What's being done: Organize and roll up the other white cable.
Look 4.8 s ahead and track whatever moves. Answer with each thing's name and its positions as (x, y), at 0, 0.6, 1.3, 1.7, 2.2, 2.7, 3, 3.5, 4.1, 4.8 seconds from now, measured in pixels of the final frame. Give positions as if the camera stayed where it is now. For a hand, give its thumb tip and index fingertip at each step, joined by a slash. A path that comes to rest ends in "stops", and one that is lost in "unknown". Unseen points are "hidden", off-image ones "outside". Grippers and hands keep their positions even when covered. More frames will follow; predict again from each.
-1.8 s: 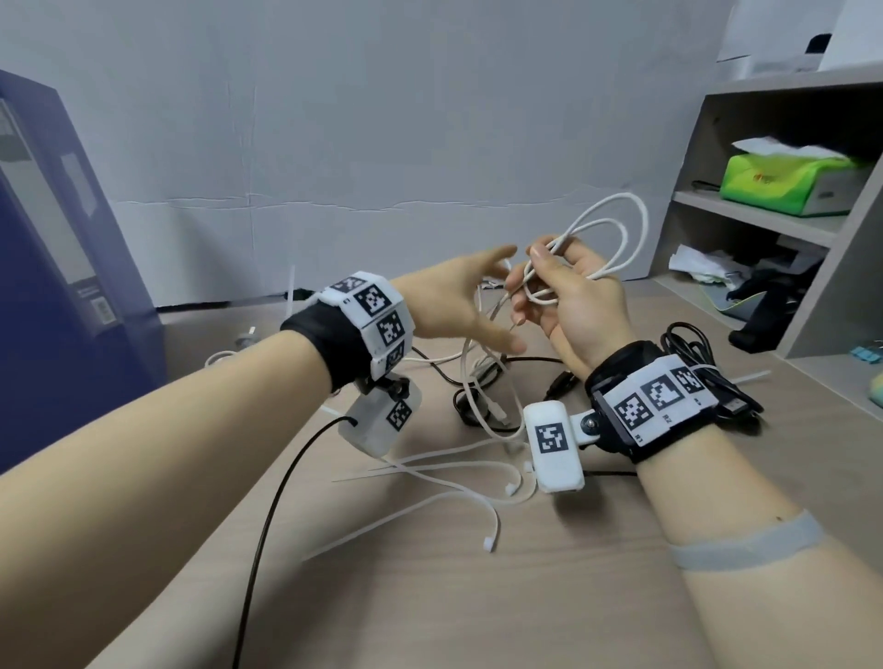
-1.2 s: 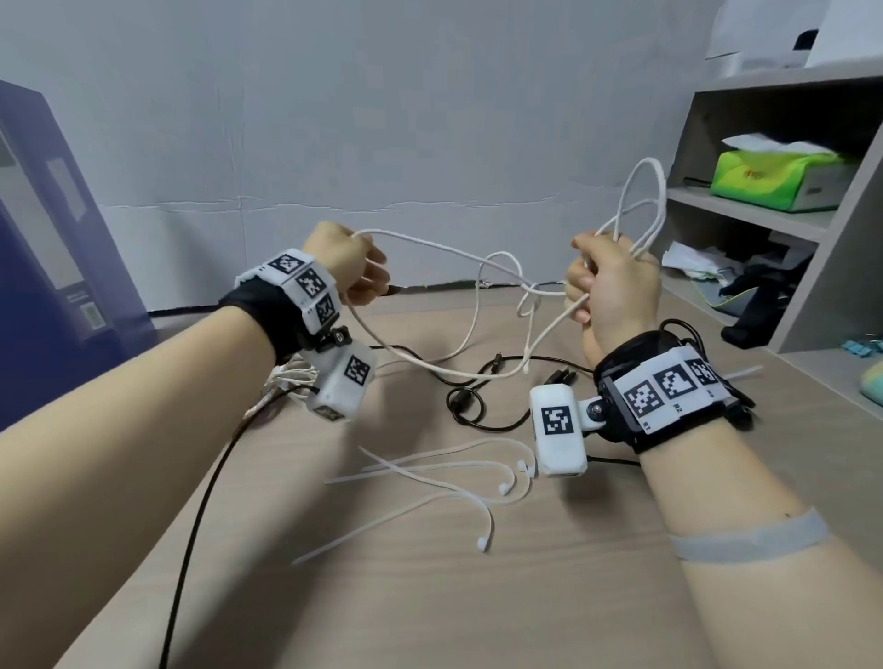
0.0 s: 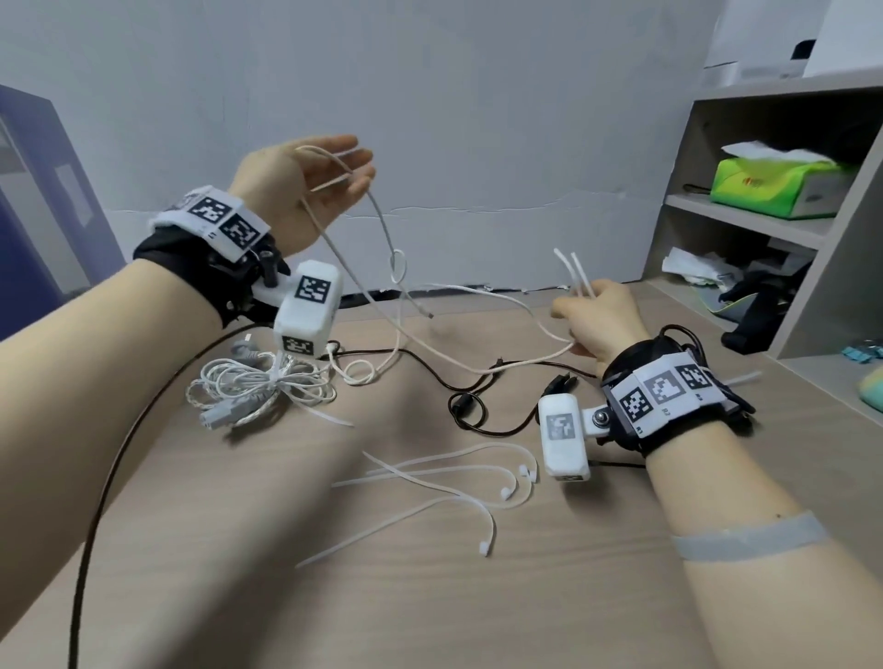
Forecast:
long white USB cable: (428, 303) (493, 306) (491, 305) (540, 296) (561, 293) (506, 301) (513, 302) (552, 283) (546, 289) (471, 333)
left hand: (329, 178)/(357, 154) (514, 234)/(543, 224) (545, 261)/(506, 223) (536, 261)/(536, 311) (369, 291)/(361, 308) (454, 196)/(465, 216) (496, 190)/(506, 197) (519, 317)/(520, 318) (399, 264)/(407, 271) (387, 277)/(393, 280)
right hand: (555, 307)/(561, 294) (458, 332)/(482, 241) (478, 294)/(491, 273) (534, 254)/(540, 277) (574, 252)/(606, 271) (490, 293)/(499, 305) (501, 287)/(514, 309) (540, 243)/(530, 260) (547, 283)/(566, 291) (508, 319)/(492, 277)

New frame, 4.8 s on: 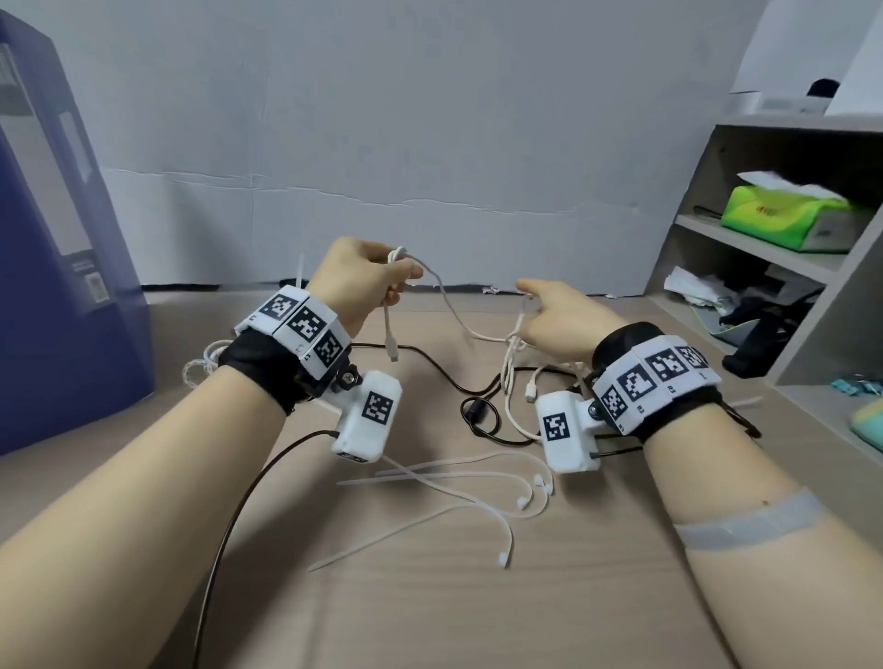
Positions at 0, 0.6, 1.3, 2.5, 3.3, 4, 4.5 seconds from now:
long white USB cable: (490, 335) (457, 339) (463, 353) (463, 352) (467, 350) (467, 361) (463, 354)
left hand: (410, 270)/(417, 274) (424, 257)/(427, 253) (450, 271)/(456, 289) (422, 275)/(432, 294) (399, 237)/(411, 251) (372, 280)/(376, 286) (428, 275)/(423, 278)
right hand: (529, 324)/(513, 280) (471, 284)/(449, 271) (465, 275)/(468, 281) (474, 263)/(476, 297) (495, 249)/(481, 280) (542, 330)/(510, 323) (502, 296)/(496, 287)

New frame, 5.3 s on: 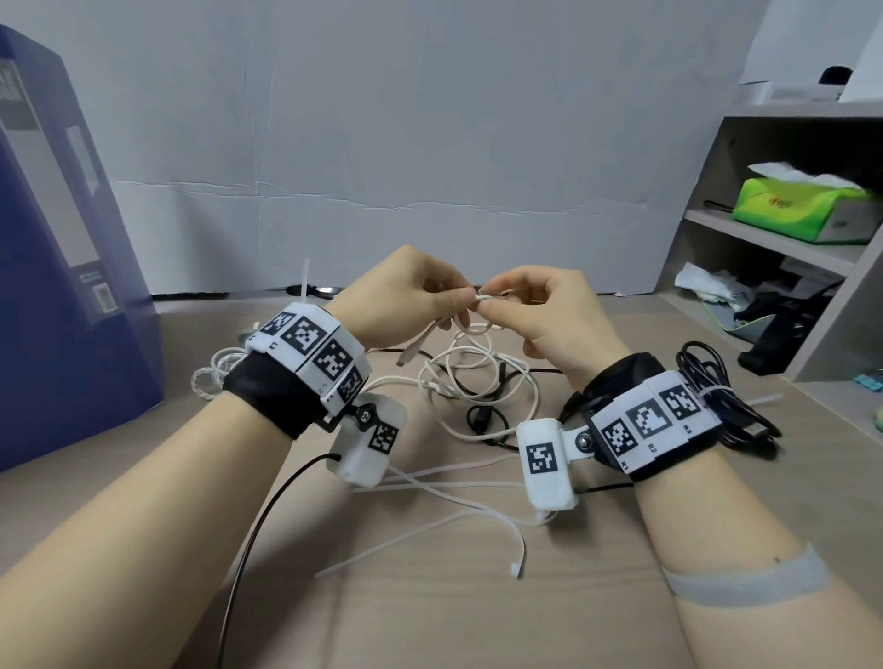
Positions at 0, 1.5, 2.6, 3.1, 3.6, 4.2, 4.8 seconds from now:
left hand: (470, 293)/(468, 313) (435, 265)/(444, 294) (425, 242)/(420, 276) (424, 224)/(417, 255) (444, 236)/(453, 259) (371, 169)/(375, 205) (482, 252)/(478, 306)
right hand: (481, 307)/(488, 303) (508, 255)/(500, 303) (536, 254)/(525, 259) (479, 289)/(475, 297) (452, 325)/(458, 341) (463, 328)/(467, 343) (465, 301)/(464, 323)

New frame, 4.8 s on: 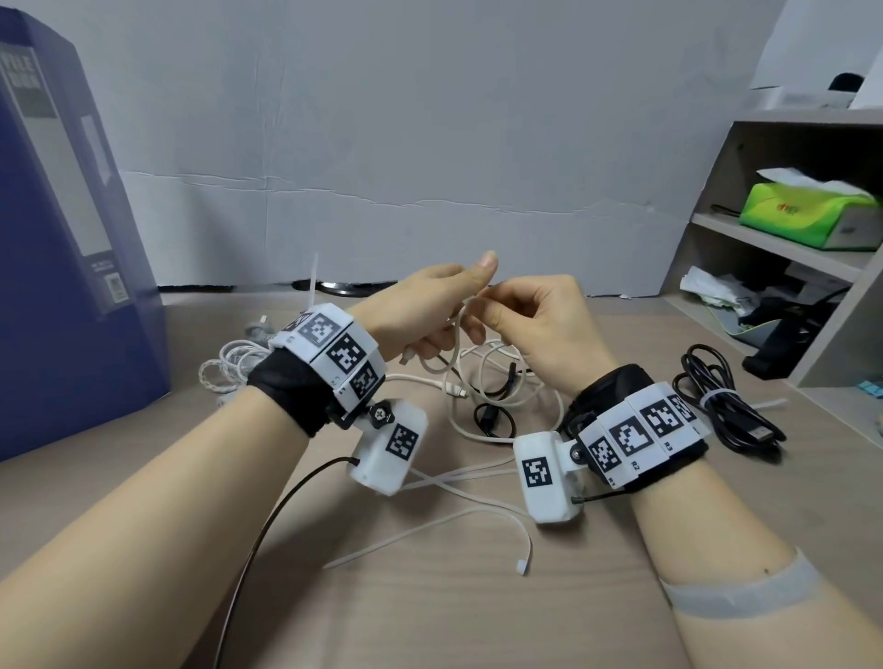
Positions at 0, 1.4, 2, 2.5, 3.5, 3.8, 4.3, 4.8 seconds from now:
long white USB cable: (480, 359) (468, 341) (439, 313) (457, 329) (452, 312) (466, 305) (446, 279) (382, 263)
left hand: (494, 250)/(487, 304) (497, 261)/(481, 283) (363, 172)/(378, 198) (456, 245)/(452, 272) (383, 216)/(389, 240) (497, 255)/(453, 288) (435, 230)/(446, 266) (360, 197)/(374, 213)
right hand: (475, 299)/(474, 320) (478, 293)/(471, 322) (480, 304)/(474, 334) (480, 295)/(479, 313) (495, 284)/(487, 303) (488, 289)/(479, 304) (477, 292)/(471, 315) (469, 309)/(476, 336)

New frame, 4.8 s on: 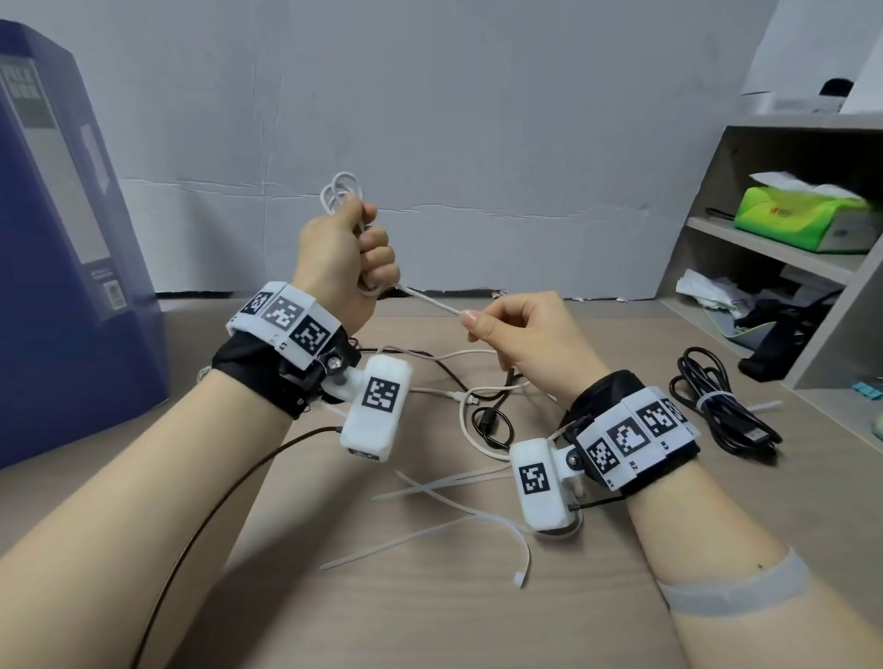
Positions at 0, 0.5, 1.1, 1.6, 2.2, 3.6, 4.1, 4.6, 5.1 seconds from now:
long white USB cable: (379, 269) (449, 300) (419, 267) (401, 248) (460, 278) (459, 292) (376, 239) (438, 259) (461, 268)
left hand: (357, 203)/(371, 219) (468, 256)/(463, 297) (423, 221)/(427, 263) (403, 208)/(409, 247) (481, 275)/(469, 302) (479, 281)/(480, 315) (383, 226)/(388, 238) (461, 242)/(444, 272) (477, 277)/(469, 290)
right hand: (466, 314)/(473, 340) (463, 314)/(471, 333) (479, 299)/(485, 320) (498, 295)/(489, 311) (476, 303)/(470, 321) (472, 308)/(470, 319) (497, 300)/(490, 307) (491, 289)/(475, 315) (473, 300)/(464, 331)

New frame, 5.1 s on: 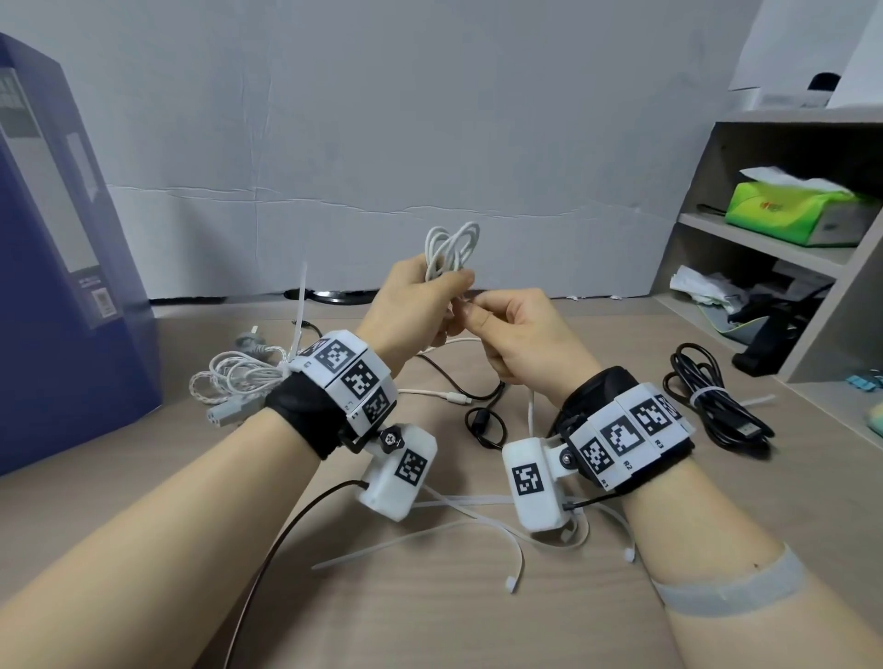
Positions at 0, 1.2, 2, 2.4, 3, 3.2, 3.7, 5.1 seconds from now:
long white USB cable: (450, 269) (451, 297) (343, 252) (441, 281) (460, 273) (400, 246) (363, 227) (316, 221)
left hand: (466, 278)/(459, 291) (475, 296)/(481, 312) (360, 253)/(360, 262) (484, 276)/(456, 302) (472, 265)/(470, 303) (408, 222)/(425, 258) (365, 189)/(385, 225) (368, 207)/(347, 228)
right hand: (462, 300)/(454, 332) (462, 318)/(466, 322) (481, 300)/(475, 316) (479, 295)/(473, 308) (473, 302)/(479, 308) (472, 312)/(477, 316) (456, 319)/(472, 333) (480, 298)/(480, 310)

